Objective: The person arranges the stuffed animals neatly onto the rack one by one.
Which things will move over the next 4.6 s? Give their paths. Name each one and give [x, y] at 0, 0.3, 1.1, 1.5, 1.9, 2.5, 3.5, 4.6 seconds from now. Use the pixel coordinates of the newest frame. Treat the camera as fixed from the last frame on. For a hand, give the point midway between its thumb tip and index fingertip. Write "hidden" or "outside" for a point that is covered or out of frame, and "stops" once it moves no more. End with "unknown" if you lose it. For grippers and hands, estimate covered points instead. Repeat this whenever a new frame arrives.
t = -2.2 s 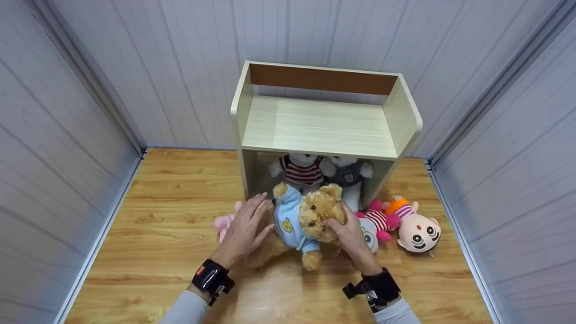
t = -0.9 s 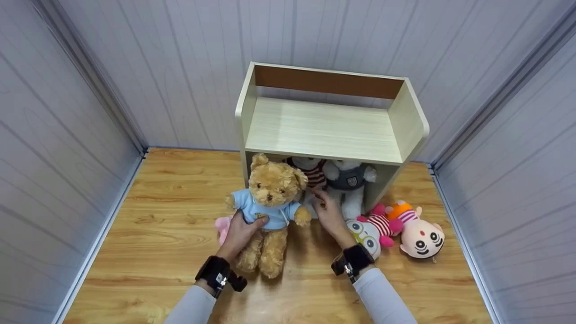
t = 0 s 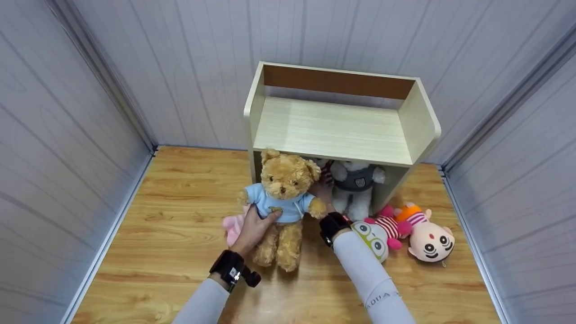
brown teddy bear in blue shirt: [280, 206] [282, 204] [290, 187] [288, 174] [288, 173] [284, 168] [280, 172] [280, 176]
left hand: [274, 203] [276, 203] [282, 183] [277, 168] [273, 163] [297, 176] [290, 183] [285, 200]

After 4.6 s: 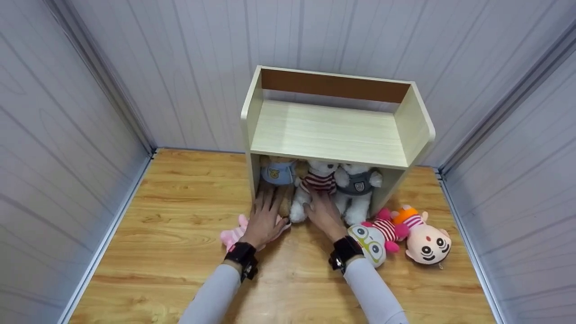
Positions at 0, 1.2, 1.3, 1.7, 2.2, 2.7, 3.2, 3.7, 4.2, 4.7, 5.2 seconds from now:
pink frog plush: [237, 235] [237, 235] [237, 235] [237, 235] [237, 235] [260, 236] [261, 239] [267, 240] [291, 241] [304, 242] [310, 232]
left hand: [282, 203] [256, 213] [254, 214] [253, 213] [251, 210] [246, 219] [251, 225] [256, 223] [276, 222] [291, 223] [296, 219]
right hand: [304, 192] [336, 199] [340, 199] [360, 203] [384, 218] [392, 229] [387, 231] [380, 229] [364, 227] [338, 225] [322, 220]

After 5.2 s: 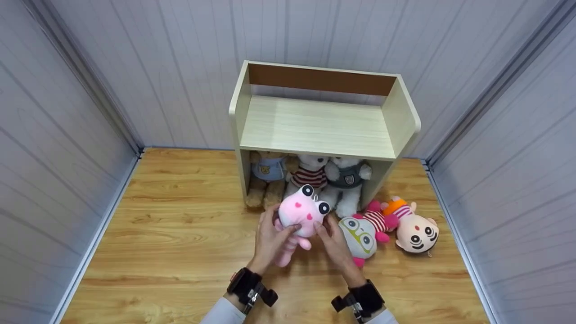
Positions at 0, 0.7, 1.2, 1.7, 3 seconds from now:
pink frog plush: [299, 219] [314, 207] [317, 200] [312, 190] [357, 142]
right hand: [314, 214] [329, 197] [333, 188] [316, 207] [351, 161]

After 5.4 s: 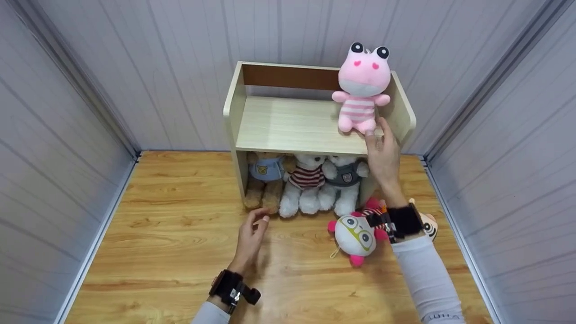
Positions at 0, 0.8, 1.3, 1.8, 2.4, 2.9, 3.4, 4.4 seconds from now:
pink and white panda plush with glasses: [358, 232] [358, 232] [358, 232] [358, 232] [358, 232] [358, 235] [358, 236] [345, 226]

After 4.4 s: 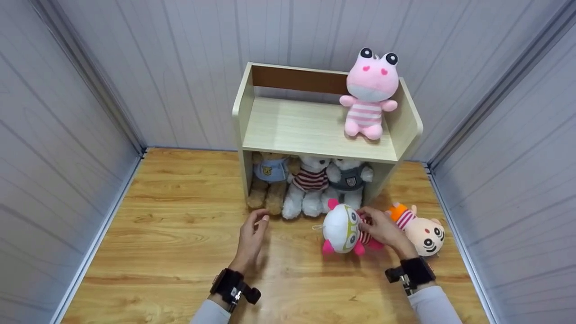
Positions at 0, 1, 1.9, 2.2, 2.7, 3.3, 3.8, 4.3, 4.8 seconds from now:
pink and white panda plush with glasses: [348, 229] [324, 216] [310, 214] [310, 213] [313, 208] [321, 172] [323, 122] [318, 97] [317, 91]
left hand: [266, 213] [302, 213] [294, 200] [290, 197] [288, 195] [271, 202] [269, 205] stops
right hand: [353, 218] [333, 212] [317, 223] [314, 226] [316, 222] [326, 190] [325, 144] [322, 121] [323, 113]

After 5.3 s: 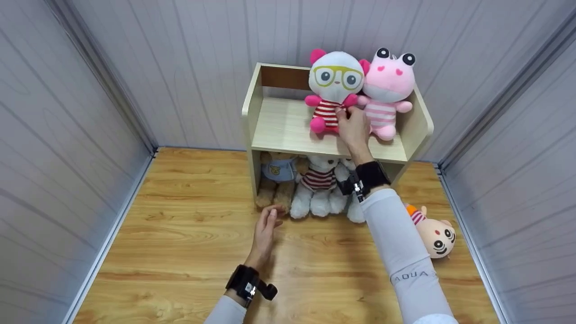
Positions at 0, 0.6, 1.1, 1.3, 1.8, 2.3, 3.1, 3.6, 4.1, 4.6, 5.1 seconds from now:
doll with orange shorts: [432, 233] [432, 233] [432, 233] [432, 233] [432, 233] [432, 233] [424, 225] [413, 222] [385, 215] [349, 214] [331, 215]

